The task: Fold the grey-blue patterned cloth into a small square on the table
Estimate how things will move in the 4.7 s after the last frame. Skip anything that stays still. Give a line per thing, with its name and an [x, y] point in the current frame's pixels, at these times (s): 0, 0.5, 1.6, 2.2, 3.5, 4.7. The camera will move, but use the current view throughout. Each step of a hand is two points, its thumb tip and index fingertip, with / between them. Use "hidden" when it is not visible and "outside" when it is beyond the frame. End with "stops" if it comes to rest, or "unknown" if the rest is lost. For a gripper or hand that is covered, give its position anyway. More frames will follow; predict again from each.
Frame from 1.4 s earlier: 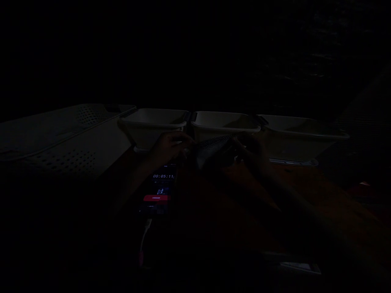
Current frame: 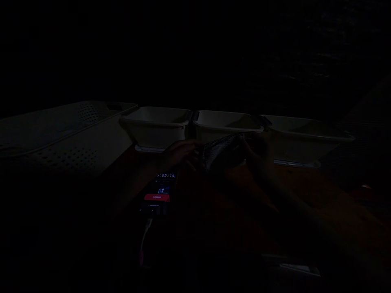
grey-blue patterned cloth: [222, 153] [221, 154] [214, 154] [216, 178] [209, 175] [208, 176]
left hand: [199, 147]/[206, 145] [200, 146]/[200, 142] [196, 148]/[197, 142] [196, 182]/[200, 180] [200, 169]/[205, 165] [199, 180]/[201, 183]
right hand: [237, 137]/[238, 139] [234, 140]/[235, 141] [233, 140]/[231, 150] [229, 181]/[224, 180] [206, 175]/[207, 172] [205, 181]/[205, 180]

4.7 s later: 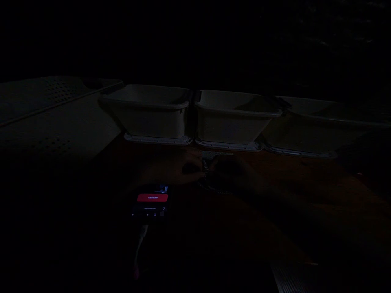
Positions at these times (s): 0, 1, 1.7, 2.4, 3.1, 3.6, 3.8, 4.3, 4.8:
left hand: [203, 175]/[205, 178] [204, 186]/[202, 181] [198, 185]/[201, 178] [199, 184]/[190, 179] [198, 184]/[197, 182] [201, 180]/[198, 185] [202, 180]/[198, 185] unknown
right hand: [210, 176]/[210, 175] [214, 166]/[217, 158] [215, 164]/[217, 156] [209, 175]/[207, 178] [207, 187]/[200, 184] [205, 191]/[199, 183] [205, 191]/[199, 183] [211, 173]/[205, 163] [206, 183]/[199, 163]

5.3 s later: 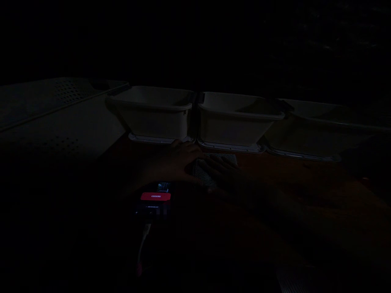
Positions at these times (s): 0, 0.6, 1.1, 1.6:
right hand: [206, 191]/[200, 162] [206, 201]/[198, 166] [215, 173]/[206, 156] [210, 185]/[206, 159]

